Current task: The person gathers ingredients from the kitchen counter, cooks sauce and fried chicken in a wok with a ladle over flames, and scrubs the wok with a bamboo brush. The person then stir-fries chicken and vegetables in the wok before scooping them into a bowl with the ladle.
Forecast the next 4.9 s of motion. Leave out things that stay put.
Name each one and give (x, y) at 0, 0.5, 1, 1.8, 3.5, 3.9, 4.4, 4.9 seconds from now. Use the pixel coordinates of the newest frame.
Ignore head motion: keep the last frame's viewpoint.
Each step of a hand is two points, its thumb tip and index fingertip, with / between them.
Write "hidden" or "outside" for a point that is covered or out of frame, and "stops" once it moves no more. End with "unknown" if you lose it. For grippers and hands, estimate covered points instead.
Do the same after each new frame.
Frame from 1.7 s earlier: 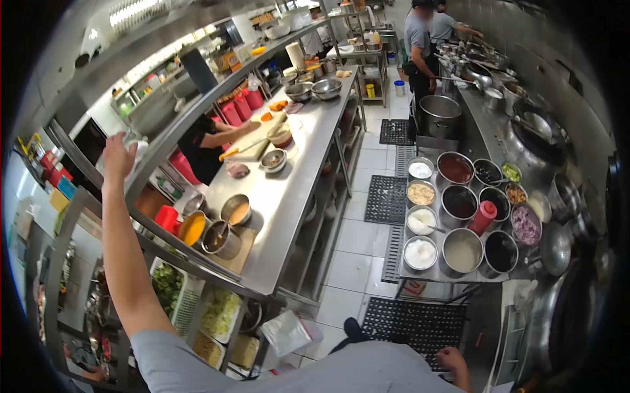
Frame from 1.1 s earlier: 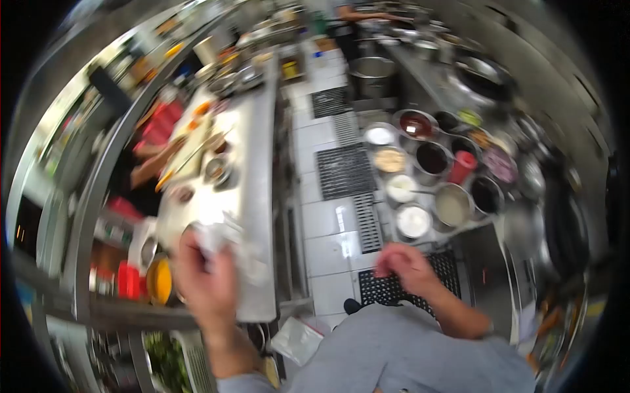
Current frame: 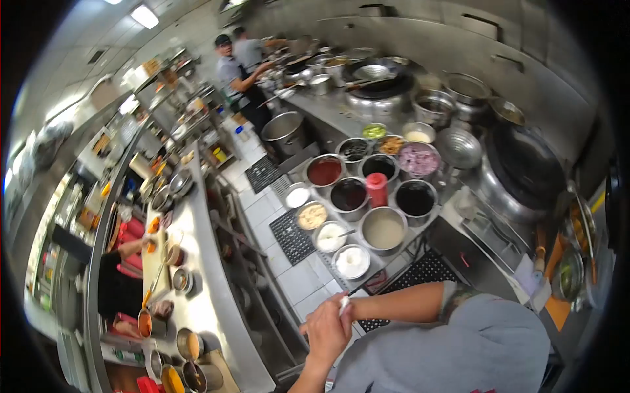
white paper towel: (345, 305) (381, 282) (370, 289) (358, 314) hidden hidden hidden hidden
bamboo wok brush: (539, 251) (539, 251) (539, 251) (539, 251) (539, 251) (541, 244) (523, 214) (521, 223)
left hand: (352, 308)/(346, 300) (397, 277)/(393, 266) (352, 300)/(357, 276) (357, 320)/(343, 310) (228, 331)/(211, 321) (482, 256)/(478, 236) (441, 249)/(435, 239) (394, 282)/(391, 273)
right hand: (320, 337)/(315, 336) (363, 297)/(364, 297) (383, 306)/(370, 288) (342, 303)/(327, 316) (482, 262)/(481, 259) (536, 259)/(539, 247) (540, 227)/(534, 212) (539, 235)/(531, 225)

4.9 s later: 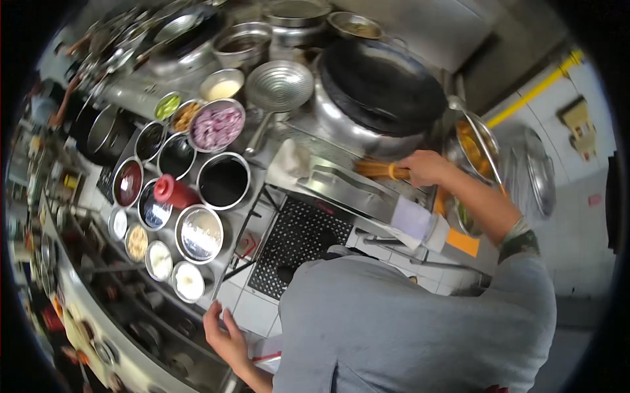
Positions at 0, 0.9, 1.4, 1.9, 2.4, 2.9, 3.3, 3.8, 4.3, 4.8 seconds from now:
bamboo wok brush: (384, 170) (435, 174) (449, 196) (457, 180) (439, 169) hidden hidden hidden hidden hidden
left hand: (225, 314)/(217, 306) (243, 272)/(240, 261) (273, 244)/(270, 234) (393, 147)/(396, 130) (409, 128)/(404, 122) (246, 307)/(248, 294) outside outside/(334, 390) (355, 322)/(356, 317) (397, 334)/(397, 329)
right hand: (416, 182)/(402, 168) (449, 192)/(449, 186) (458, 200)/(457, 200) (463, 206)/(459, 192) (412, 203)/(407, 176) (301, 295)/(277, 284) (203, 392)/(201, 391) outside/(149, 392) (145, 384)/(146, 381) outside

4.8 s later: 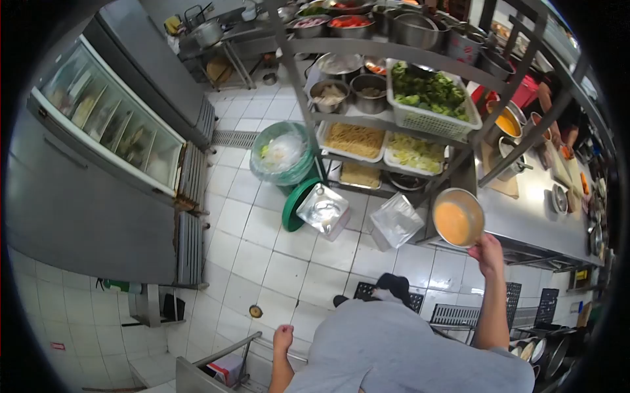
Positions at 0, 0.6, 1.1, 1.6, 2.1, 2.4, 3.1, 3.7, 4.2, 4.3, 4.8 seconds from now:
steel bowl with pale orange sauce: (458, 217) (297, 156) (279, 139) (300, 153) (283, 119) (277, 101) (291, 34) outside stops
left hand: (291, 325)/(291, 327) (236, 302)/(236, 304) (234, 326)/(237, 328) (161, 240)/(162, 240) (184, 187)/(185, 188) (181, 162)/(181, 163) (206, 106)/(206, 108) (230, 80)/(230, 83) unknown
right hand: (478, 235)/(476, 236) (304, 166)/(303, 166) (278, 144)/(279, 142) (297, 156)/(299, 160) (275, 126)/(275, 127) (269, 106)/(269, 106) (280, 34)/(280, 35) outside unknown

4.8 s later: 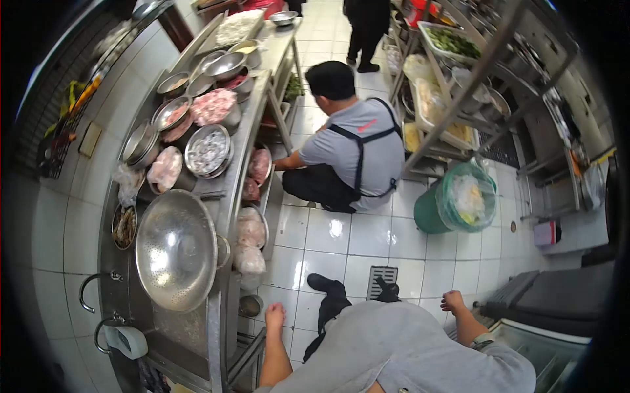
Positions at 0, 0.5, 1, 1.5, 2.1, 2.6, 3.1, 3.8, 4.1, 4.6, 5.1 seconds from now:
left hand: (281, 305)/(283, 306) (361, 312)/(354, 312) (409, 277)/(401, 278) (487, 224)/(482, 225) (477, 273)/(472, 278) (499, 223)/(494, 227) (505, 207)/(501, 210) (518, 185)/(514, 189) (520, 147)/(516, 149) (527, 144)/(523, 147) (512, 130)/(509, 134)
right hand: (441, 295)/(440, 296) (458, 329)/(455, 330) (503, 296)/(501, 298) (514, 308)/(512, 309) (542, 252)/(540, 254) (545, 248)/(544, 250) (545, 248)/(544, 249) (556, 198)/(554, 199) (555, 189)/(553, 191) (549, 167)/(548, 168) (546, 144)/(546, 145)

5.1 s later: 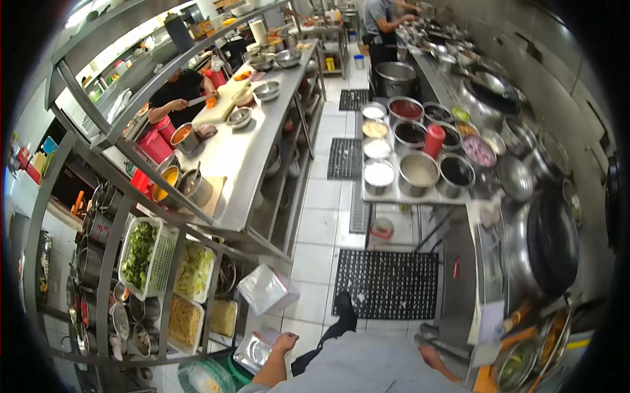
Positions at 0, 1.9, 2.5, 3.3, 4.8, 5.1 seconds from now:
small steel bowl of chopped mixed vegetables: (238, 117) (238, 117) (238, 117) (238, 117) (228, 143) (225, 147)
white square dish: (240, 124) (240, 124) (240, 124) (240, 124) (220, 156) (218, 158)
left hand: (298, 336)/(296, 338) (268, 257)/(269, 261) (93, 102)/(81, 110) (81, 128)/(83, 133) (94, 112)/(87, 122) (98, 102)/(91, 111)
right hand: (419, 349)/(417, 351) (414, 277)/(416, 277) (355, 233)/(356, 237) (260, 124)/(260, 127) (239, 132)/(242, 133) (235, 140)/(238, 139)

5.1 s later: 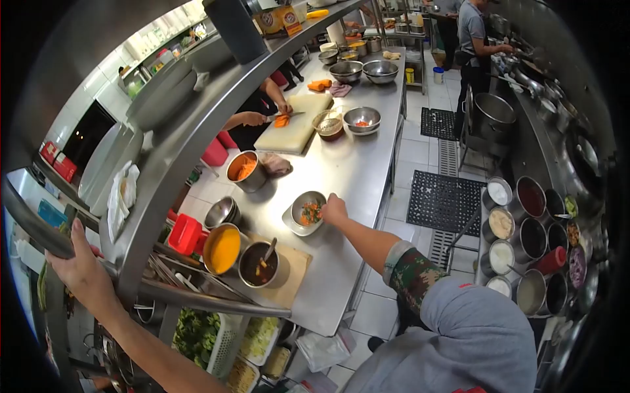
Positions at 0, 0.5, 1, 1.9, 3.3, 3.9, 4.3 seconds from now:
small steel bowl of chopped mixed vegetables: (309, 209) (333, 162) (330, 155) stops
white square dish: (298, 222) (327, 173) (338, 159) stops
steel bowl with chopped red chilies: (362, 119) (362, 119) (362, 119) (319, 213) hidden hidden hidden
left hand: (72, 220)/(68, 229) (66, 242)/(57, 241) (75, 220)/(69, 227) (65, 253)/(64, 249) unknown
right hand: (325, 205)/(329, 202) (347, 157)/(350, 155) (374, 124)/(379, 126) (336, 203)/(335, 203) unknown

